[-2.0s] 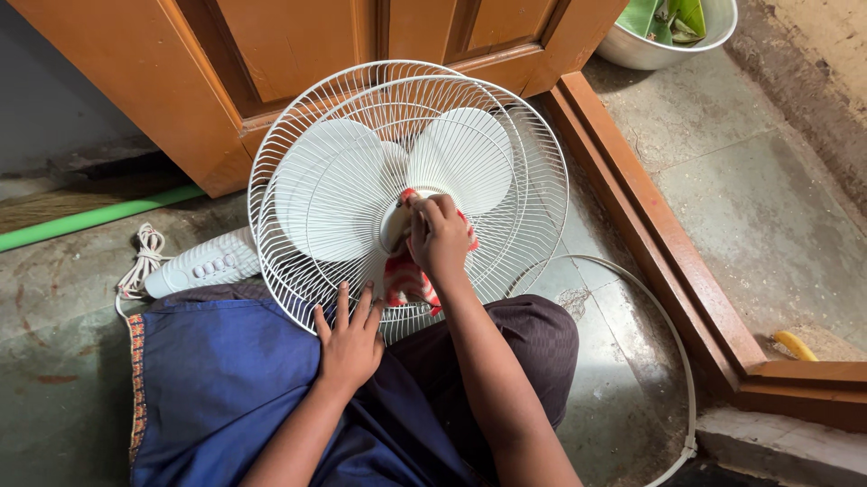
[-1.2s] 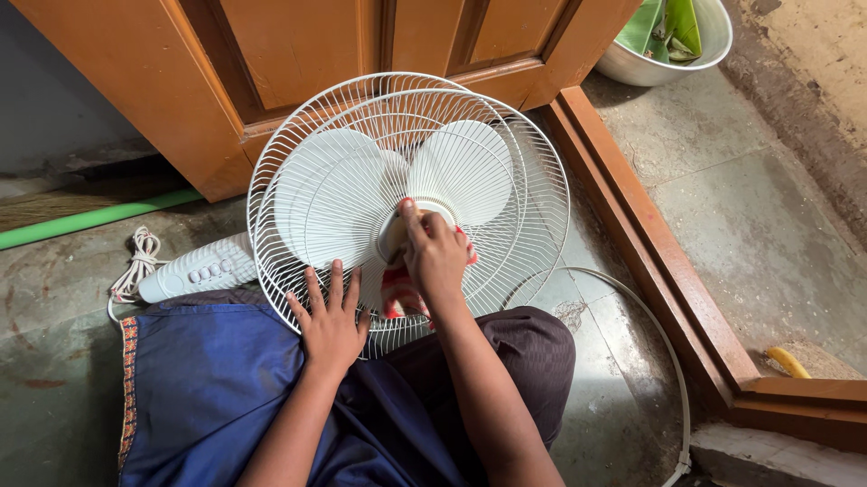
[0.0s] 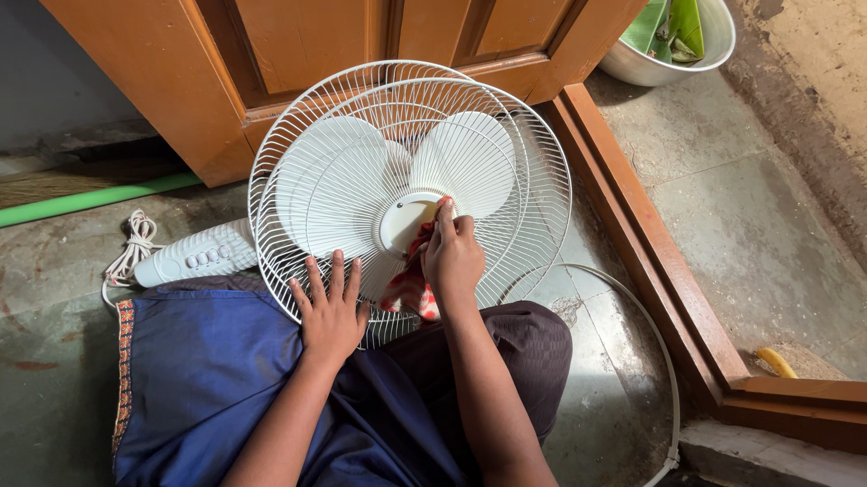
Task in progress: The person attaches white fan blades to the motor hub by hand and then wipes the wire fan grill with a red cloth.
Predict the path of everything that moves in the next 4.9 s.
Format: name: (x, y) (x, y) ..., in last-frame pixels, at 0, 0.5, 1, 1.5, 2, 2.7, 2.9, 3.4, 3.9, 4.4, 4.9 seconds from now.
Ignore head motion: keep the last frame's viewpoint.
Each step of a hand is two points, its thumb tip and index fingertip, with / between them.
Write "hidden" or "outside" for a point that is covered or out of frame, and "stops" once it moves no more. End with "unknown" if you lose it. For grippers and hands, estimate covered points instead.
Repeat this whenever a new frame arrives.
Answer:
red and white cloth: (415, 276) (416, 283) (410, 282) (404, 288) (402, 289) stops
right hand: (440, 223)/(447, 198) (437, 235)/(448, 219) (414, 228)/(425, 195) (394, 251)/(389, 212) (394, 263)/(392, 228) (389, 254)/(391, 216) (384, 259)/(383, 220) (388, 269)/(376, 239) (394, 263)/(376, 236) (393, 263)/(379, 229) (388, 267)/(383, 224)

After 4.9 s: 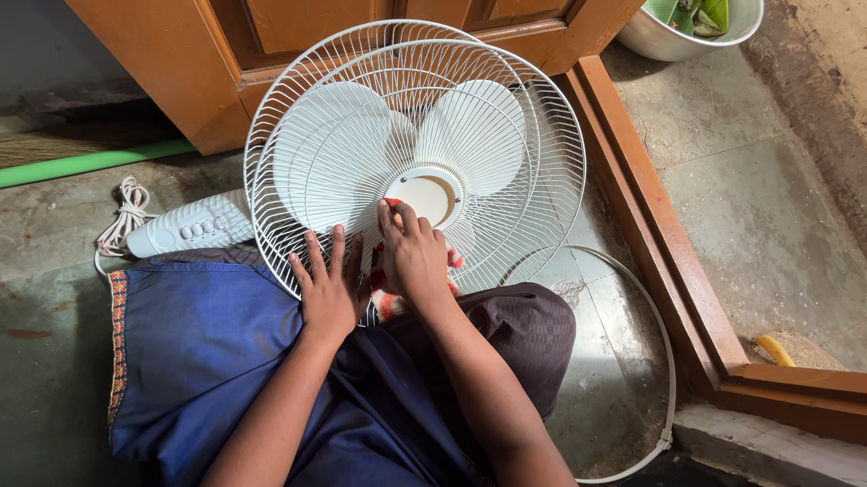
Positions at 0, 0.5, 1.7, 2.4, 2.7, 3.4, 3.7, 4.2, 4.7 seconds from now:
left hand: (370, 280)/(356, 236) (373, 282)/(355, 236) (368, 283)/(352, 244) (370, 284)/(355, 241) (360, 285)/(353, 239) (366, 280)/(353, 236) (361, 281)/(353, 237) (352, 283)/(354, 236) (353, 283)/(355, 236)
right hand: (390, 244)/(385, 200) (389, 242)/(386, 199) (391, 218)/(386, 193) (393, 207)/(390, 187) (382, 223)/(379, 204) (394, 232)/(389, 222) (400, 233)/(396, 230) (409, 234)/(405, 230) (407, 236)/(408, 238)

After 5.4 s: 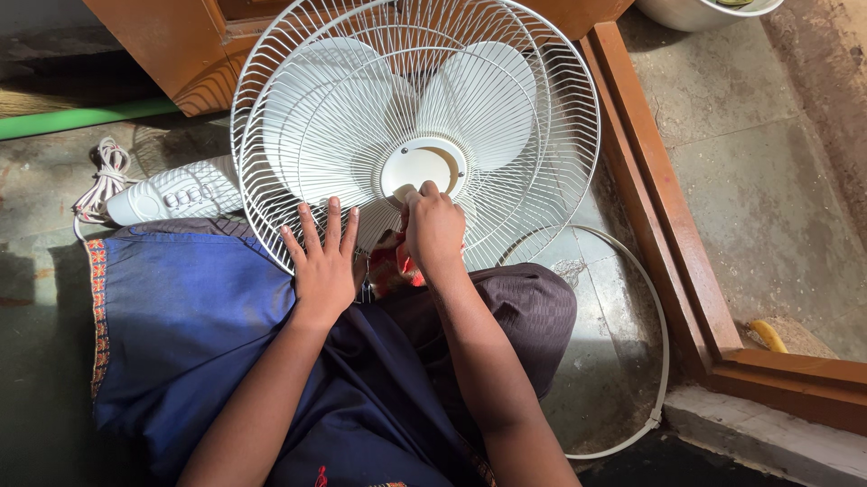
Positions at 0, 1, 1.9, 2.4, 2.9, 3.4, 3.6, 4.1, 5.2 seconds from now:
red and white cloth: (400, 257) (400, 257) (428, 249) (432, 250) (432, 249) (423, 250) (391, 251) stops
left hand: (342, 257)/(353, 208) (342, 257)/(353, 209) (366, 251)/(354, 210) (367, 251)/(352, 209) (366, 253)/(352, 212) (364, 253)/(352, 211) (344, 261)/(344, 214) stops
right hand: (411, 212)/(413, 216) (413, 210)/(412, 210) (360, 233)/(357, 225) (361, 231)/(362, 225) (358, 232)/(355, 221) (367, 222)/(362, 213) (391, 210)/(383, 198) (409, 214)/(406, 203) (376, 221)/(376, 207)

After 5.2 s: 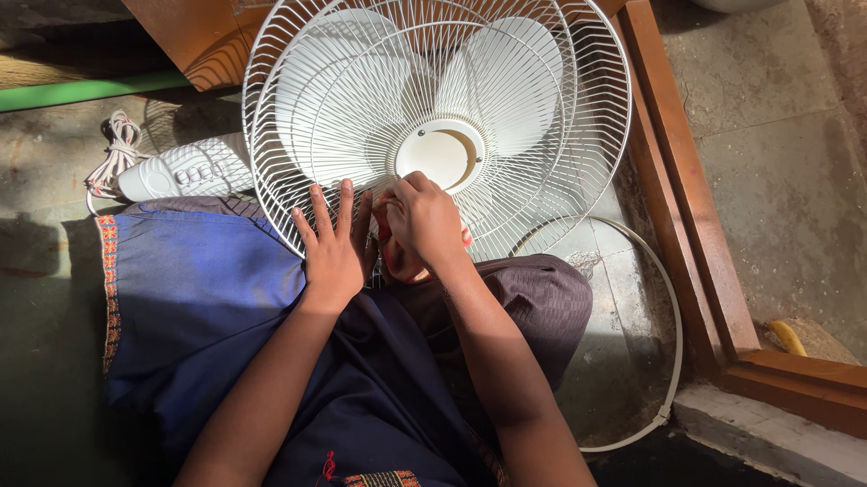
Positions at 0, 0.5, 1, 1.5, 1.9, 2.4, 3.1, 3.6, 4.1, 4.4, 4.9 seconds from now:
white wire front fan grill: (438, 153) (443, 155) (456, 151) (455, 152) (451, 158) (468, 149) (479, 167) (481, 171) (482, 175) (487, 163) (491, 166)
red and white cloth: (404, 241) (443, 239) (433, 239) (428, 243) (426, 245) (432, 239) (449, 248) (441, 248) (425, 255) (431, 244) (439, 233)
left hand: (354, 244)/(361, 193) (364, 249)/(362, 195) (325, 217)/(325, 201) (319, 219)/(298, 191) (315, 240)/(314, 213) (333, 252)/(328, 218) (343, 235)/(339, 208) (348, 235)/(344, 208) (350, 233)/(344, 213) stops
right hand: (390, 206)/(390, 191) (375, 206)/(371, 188) (352, 236)/(354, 225) (349, 240)/(351, 230) (346, 247)/(344, 238) (342, 254)/(340, 236) (360, 227)/(363, 218) (364, 224)/(385, 215) (357, 238)/(364, 223) (354, 222)/(355, 210) (381, 195)/(388, 187)

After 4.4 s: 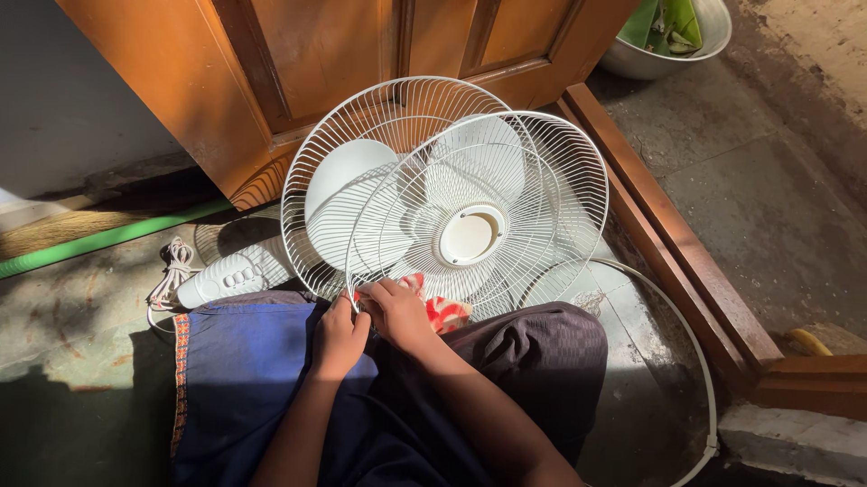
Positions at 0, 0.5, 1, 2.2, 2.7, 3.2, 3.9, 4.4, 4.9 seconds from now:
left hand: (362, 310)/(357, 295) (365, 308)/(356, 296) (361, 306)/(355, 288) (360, 306)/(359, 279) (358, 306)/(355, 278) stops
right hand: (365, 300)/(364, 289) (385, 273)/(390, 264) (407, 257)/(409, 247) (397, 265)/(399, 257) (353, 292)/(352, 279) (388, 273)/(384, 266) (391, 265)/(391, 256) (356, 290)/(355, 278) (372, 277)/(370, 268)

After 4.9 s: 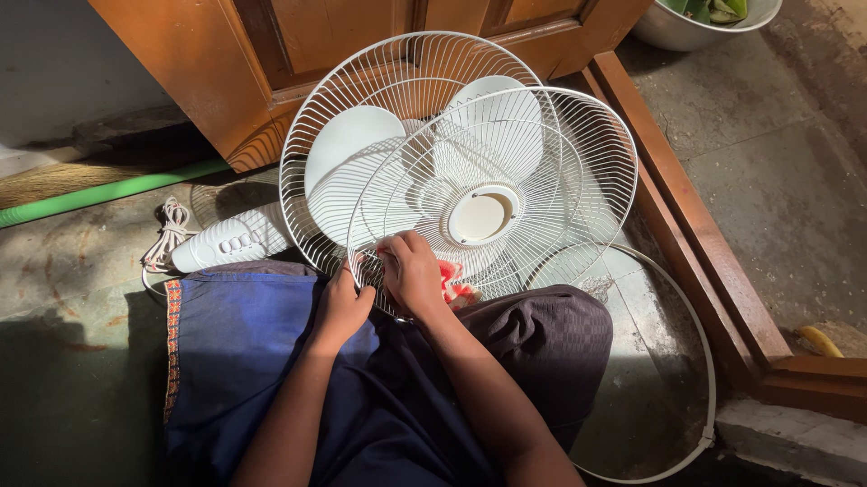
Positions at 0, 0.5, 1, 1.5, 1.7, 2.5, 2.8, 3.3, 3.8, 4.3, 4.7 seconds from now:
right hand: (382, 256)/(380, 246) (391, 250)/(387, 242) (401, 243)/(399, 236) (404, 242)/(402, 235) (397, 246)/(395, 238) (368, 265)/(364, 256) (366, 266)/(362, 257) (372, 262)/(369, 254) (378, 255)/(378, 245) stops

